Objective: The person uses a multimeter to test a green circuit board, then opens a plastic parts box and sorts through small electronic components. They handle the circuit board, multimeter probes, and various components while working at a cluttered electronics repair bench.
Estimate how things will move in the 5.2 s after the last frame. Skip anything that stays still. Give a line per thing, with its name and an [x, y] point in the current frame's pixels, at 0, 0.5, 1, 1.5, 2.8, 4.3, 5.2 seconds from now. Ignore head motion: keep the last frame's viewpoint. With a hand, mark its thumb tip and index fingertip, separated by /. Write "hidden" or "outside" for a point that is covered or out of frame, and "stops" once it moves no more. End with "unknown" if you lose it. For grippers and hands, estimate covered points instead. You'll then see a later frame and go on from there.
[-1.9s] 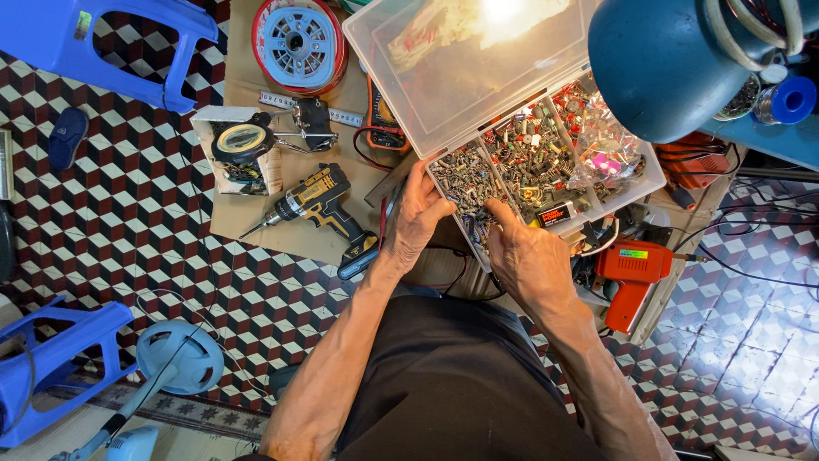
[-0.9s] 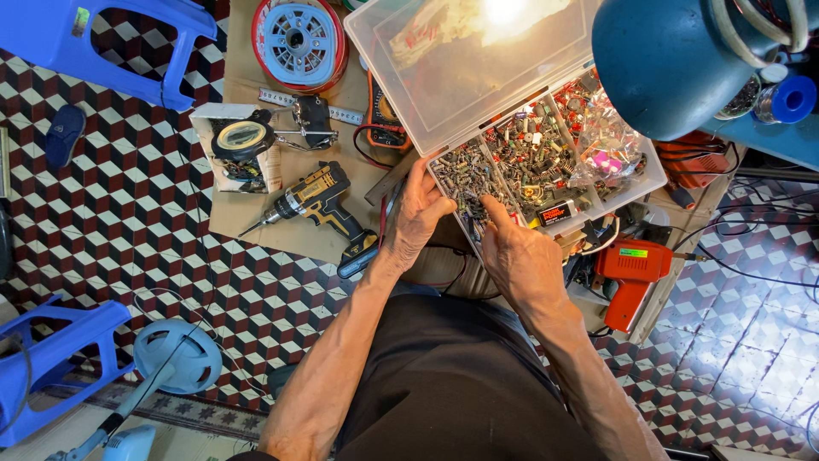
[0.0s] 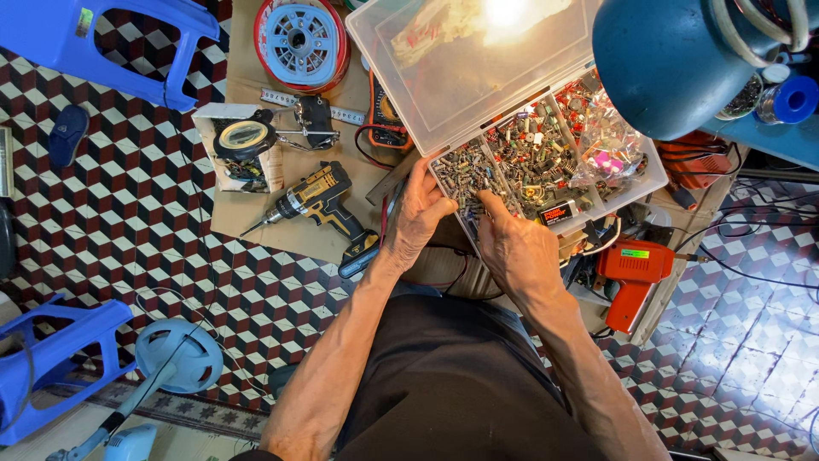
right hand: [482, 219]/[481, 196] [489, 227]/[491, 198] [485, 232]/[481, 205] [478, 228]/[477, 196] [475, 208]/[479, 174] [467, 215]/[464, 184] [464, 174]/[474, 163]

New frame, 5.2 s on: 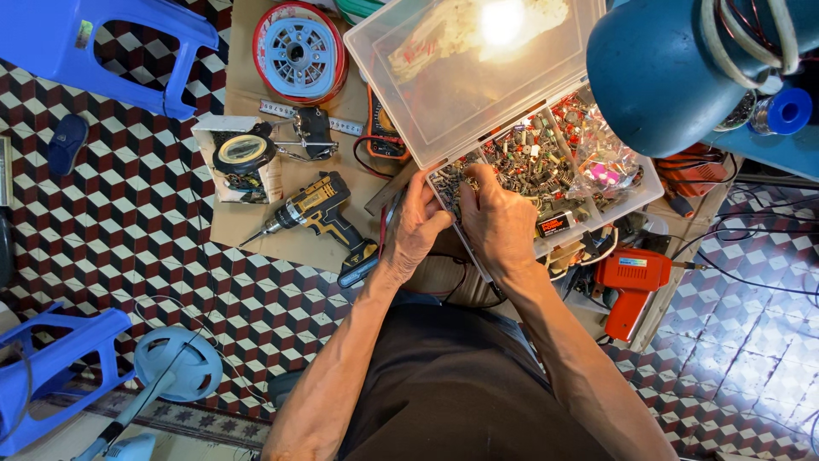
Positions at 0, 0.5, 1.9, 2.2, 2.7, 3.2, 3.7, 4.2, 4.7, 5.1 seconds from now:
tiny electronic component with wire leads: hidden hidden [494, 196] [534, 179] hidden hidden hidden hidden hidden hidden
right hand: [462, 185]/[471, 174] [461, 180]/[468, 174] [504, 204]/[497, 195] [548, 187]/[542, 175] [584, 163]/[578, 139] [593, 158]/[598, 124] [588, 162]/[594, 127] [584, 163]/[595, 133] [591, 166]/[602, 133] [586, 170]/[595, 139]

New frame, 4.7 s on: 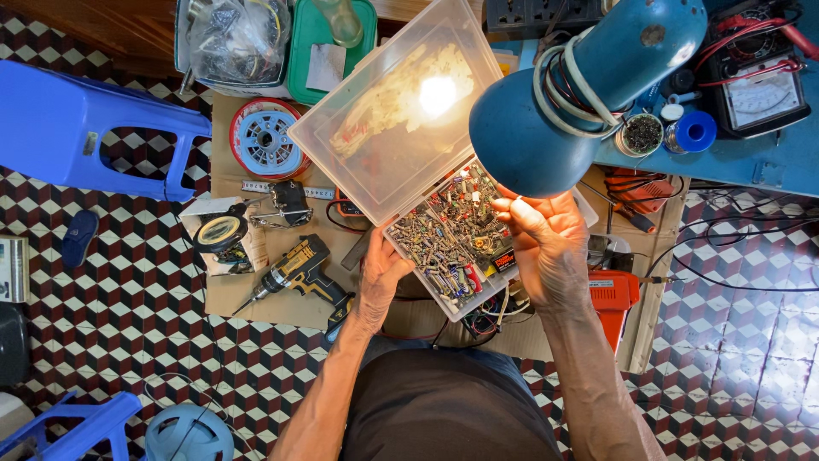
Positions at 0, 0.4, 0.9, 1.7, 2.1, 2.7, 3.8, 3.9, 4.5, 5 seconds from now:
tiny electronic component with wire leads: hidden hidden hidden [420, 238] [417, 233] [436, 241] hidden hidden hidden hidden
right hand: [519, 206]/[526, 176] [516, 210]/[522, 181] [492, 220]/[496, 193] [424, 244]/[427, 226] [425, 236]/[425, 219] [443, 245]/[439, 231] [424, 270]/[432, 236] [424, 272]/[428, 240] [439, 266]/[449, 238] [436, 277]/[447, 244]

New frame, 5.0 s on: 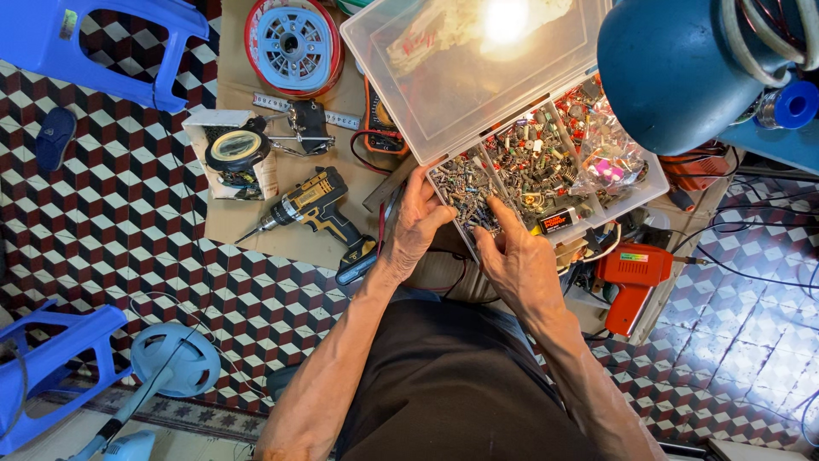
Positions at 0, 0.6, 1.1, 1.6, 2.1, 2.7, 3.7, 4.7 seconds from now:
left hand: [451, 212]/[442, 159] [460, 199]/[441, 157] [482, 204]/[440, 161] [463, 192]/[437, 161] [472, 195]/[438, 156] [462, 187]/[436, 155] stops
right hand: [477, 233]/[492, 198] [461, 244]/[471, 205] [506, 249]/[505, 227] [496, 237]/[498, 211] [468, 244]/[461, 213] [467, 240]/[476, 202] [491, 218]/[497, 203] [504, 236]/[500, 219]

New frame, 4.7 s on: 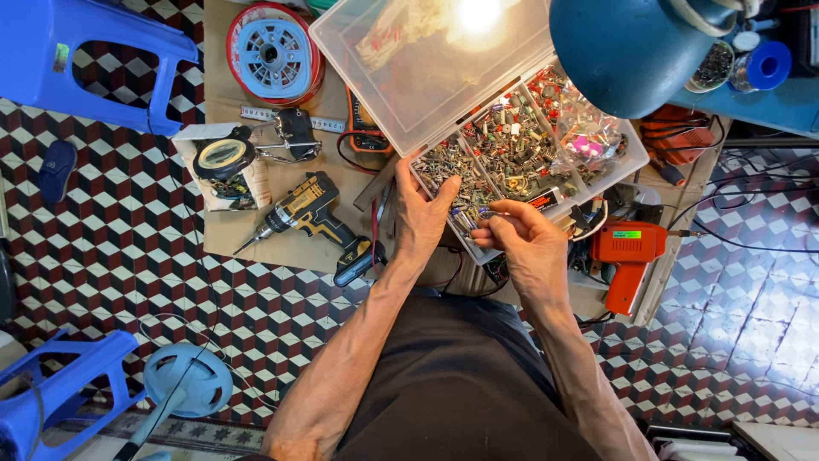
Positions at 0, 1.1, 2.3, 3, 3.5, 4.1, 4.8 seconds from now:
small grey electronic component: [488, 214] [495, 220] [545, 129] [550, 116] hidden hidden hidden
right hand: [496, 220]/[492, 204] [510, 221]/[497, 209] [560, 136]/[551, 123] [559, 116]/[551, 112] [556, 112]/[547, 103] [558, 113]/[553, 96] [557, 115]/[558, 93]

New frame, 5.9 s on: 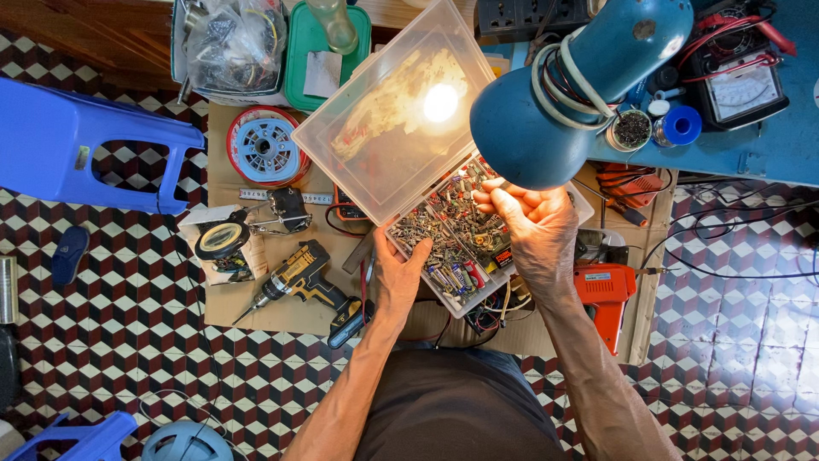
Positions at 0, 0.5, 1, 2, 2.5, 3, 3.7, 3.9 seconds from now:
small grey electronic component: [494, 186] [495, 192] [468, 274] hidden hidden hidden hidden hidden
right hand: [500, 193]/[505, 174] [503, 195]/[512, 175] [475, 282]/[469, 274] [466, 279]/[466, 267] [480, 270]/[481, 260] [471, 259]/[473, 252] [476, 265]/[478, 256] [469, 260]/[469, 247]

